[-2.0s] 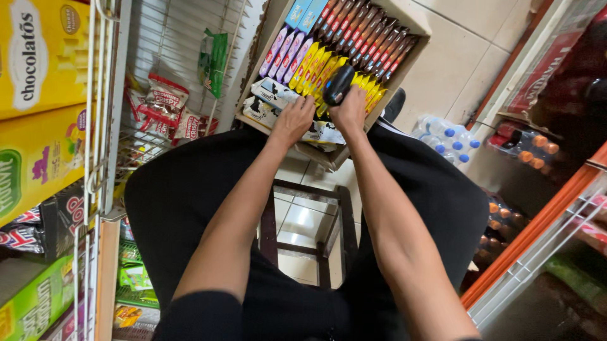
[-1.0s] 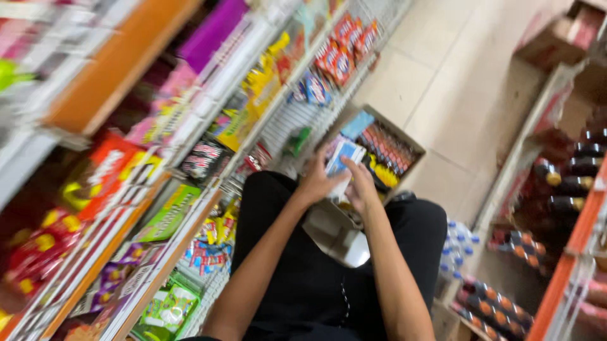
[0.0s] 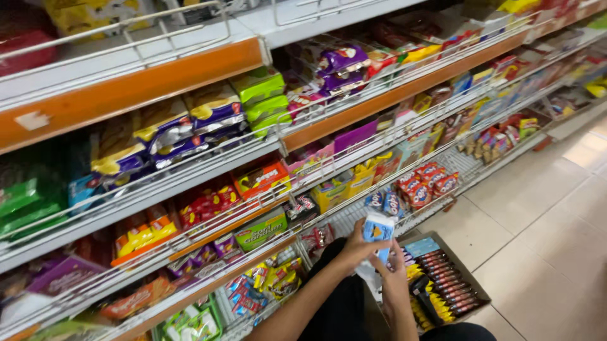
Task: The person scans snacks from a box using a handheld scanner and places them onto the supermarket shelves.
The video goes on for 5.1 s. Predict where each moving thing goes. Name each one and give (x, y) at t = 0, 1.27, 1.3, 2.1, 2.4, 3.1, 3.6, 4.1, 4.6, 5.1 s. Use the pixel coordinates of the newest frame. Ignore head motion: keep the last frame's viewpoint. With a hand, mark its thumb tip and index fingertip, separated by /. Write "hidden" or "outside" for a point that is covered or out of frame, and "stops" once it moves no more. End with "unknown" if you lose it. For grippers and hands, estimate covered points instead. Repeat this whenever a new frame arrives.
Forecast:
white and blue biscuit pack: (377, 236) (395, 271) (392, 271) outside outside outside outside outside (279, 307) (409, 301)
white checked cloth: hidden hidden hidden outside outside outside outside outside (245, 276) (364, 271)
left hand: (386, 241)/(368, 217) (401, 283)/(382, 252) (398, 283)/(379, 254) outside outside outside outside outside (242, 279)/(227, 256) (359, 266)/(356, 254)
right hand: (375, 258)/(388, 243) (389, 284)/(399, 273) (388, 284)/(398, 273) outside outside outside outside outside (268, 324)/(292, 289) (396, 308)/(420, 297)

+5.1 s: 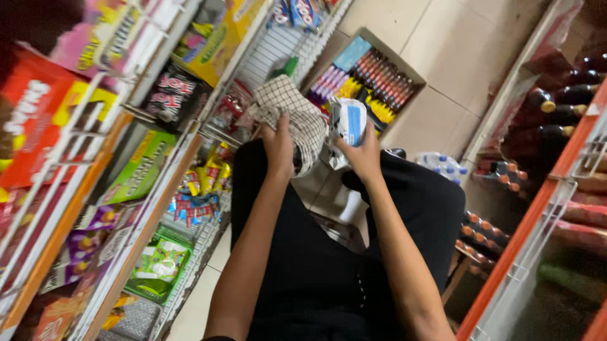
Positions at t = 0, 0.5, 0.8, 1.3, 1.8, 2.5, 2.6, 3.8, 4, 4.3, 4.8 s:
white and blue biscuit pack: (347, 127) (352, 114) (352, 108) hidden hidden hidden hidden (335, 204) stops
white checked cloth: (292, 118) (310, 114) (310, 109) (311, 101) (313, 94) (305, 137) (310, 128) (336, 111) (349, 106) (347, 107) (340, 106)
left hand: (285, 115)/(277, 103) (306, 119)/(296, 102) (305, 121)/(300, 101) (315, 111)/(309, 94) (269, 85)/(272, 61) (246, 146)/(250, 104) (239, 123)/(255, 91) (334, 182)/(343, 171) (339, 193)/(350, 181) (287, 115)/(291, 103) (282, 101)/(284, 94)
right hand: (336, 140)/(357, 119) (351, 133)/(366, 110) (344, 111)/(356, 102) (315, 130)/(328, 96) (354, 107)/(344, 92) (327, 94)/(320, 83) (340, 88)/(328, 76) (363, 50)/(359, 45) (381, 47)/(372, 53) (387, 76)/(394, 47) (396, 79)/(396, 64)

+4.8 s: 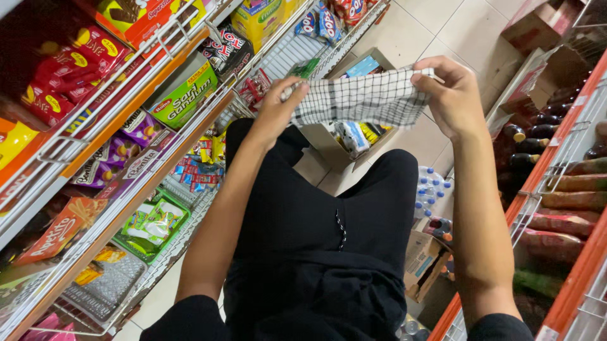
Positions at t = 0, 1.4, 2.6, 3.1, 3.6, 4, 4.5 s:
white checked cloth: (358, 99) (296, 53) hidden hidden hidden hidden outside
left hand: (304, 88)/(306, 84) (314, 80)/(298, 46) unknown
right hand: (414, 80)/(416, 66) (319, 47)/(310, 43) unknown

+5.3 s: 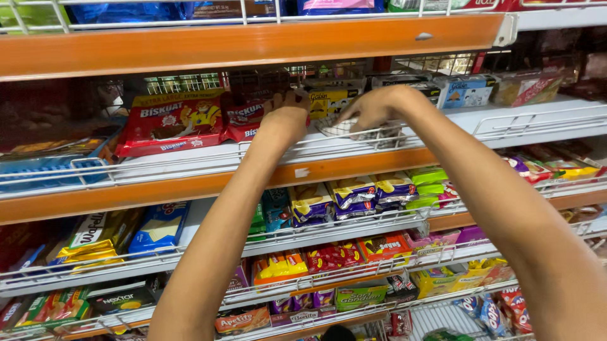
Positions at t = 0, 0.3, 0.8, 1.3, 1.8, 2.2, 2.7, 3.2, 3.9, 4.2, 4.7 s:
white checked cloth: (360, 131) (363, 136) (367, 135) (367, 135) (383, 131) (347, 133) (372, 130) (357, 131) (445, 124) (426, 127) (457, 128)
left hand: (298, 127)/(306, 100) (299, 126)/(306, 100) (301, 122)/(307, 102) (299, 123)/(307, 104) (301, 121)/(309, 103) (302, 124)/(308, 104) (300, 120)/(307, 100) (305, 116)/(311, 103) (364, 143)/(354, 140) (387, 132)/(385, 124) (396, 130)/(395, 128)
right hand: (348, 138)/(332, 126) (349, 138)/(341, 126) (356, 137)/(352, 125) (345, 133)/(349, 126) (361, 125)/(361, 122) (335, 122)/(338, 117) (350, 129)/(348, 119) (352, 127)/(341, 129) (430, 126)/(415, 119) (425, 127)/(414, 123) (449, 129)/(438, 124)

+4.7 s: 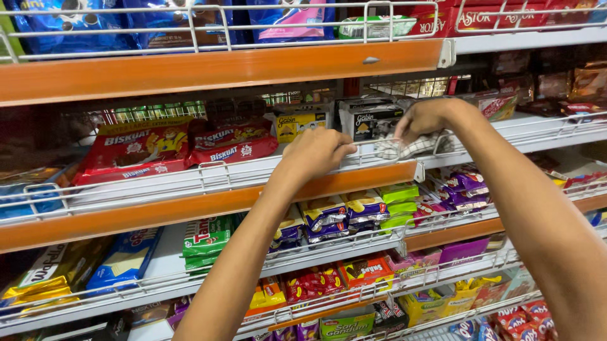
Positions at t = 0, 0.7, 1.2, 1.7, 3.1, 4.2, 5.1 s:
white checked cloth: (412, 146) (418, 140) (409, 142) (333, 157) (473, 143) (481, 148) (514, 144)
left hand: (352, 150)/(352, 147) (351, 146)/(350, 146) (343, 122)/(340, 125) (331, 154)/(333, 159) (464, 150)/(460, 143) (468, 158)/(472, 161) (511, 155)/(511, 151)
right hand: (405, 147)/(396, 143) (409, 141)/(399, 137) (401, 143)/(390, 143) (432, 120)/(427, 119) (534, 143)/(533, 132) (523, 149)/(527, 134) (565, 137)/(550, 130)

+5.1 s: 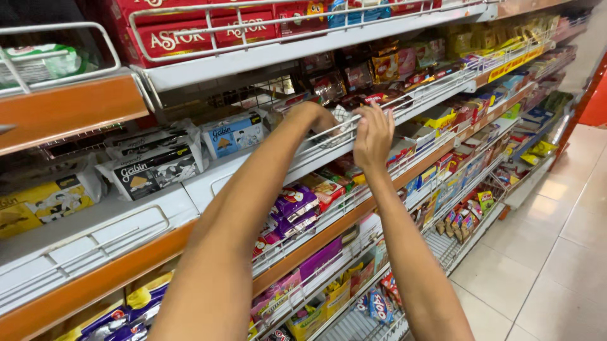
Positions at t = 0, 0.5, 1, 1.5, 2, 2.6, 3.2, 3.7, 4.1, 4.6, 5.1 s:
white checked cloth: (340, 127) (357, 123) (348, 133) (333, 137) (217, 175) (268, 146) (288, 151) (324, 126) (356, 112) (286, 156) (246, 165)
left hand: (339, 140)/(341, 133) (354, 136)/(351, 125) (343, 148)/(345, 141) (324, 152)/(341, 147) (206, 185)/(227, 168) (280, 176)/(292, 149) (241, 184)/(252, 170) (237, 180)/(251, 168) (236, 184)/(248, 175) (176, 210)/(180, 194) outside
right hand: (366, 116)/(357, 111) (381, 118)/(377, 110) (382, 124)/(381, 112) (383, 125)/(381, 111) (371, 121)/(369, 106) (308, 161)/(305, 134) (288, 168)/(314, 125) (319, 140)/(336, 109) (350, 116)/(362, 97) (283, 171)/(300, 132) (242, 169)/(256, 141)

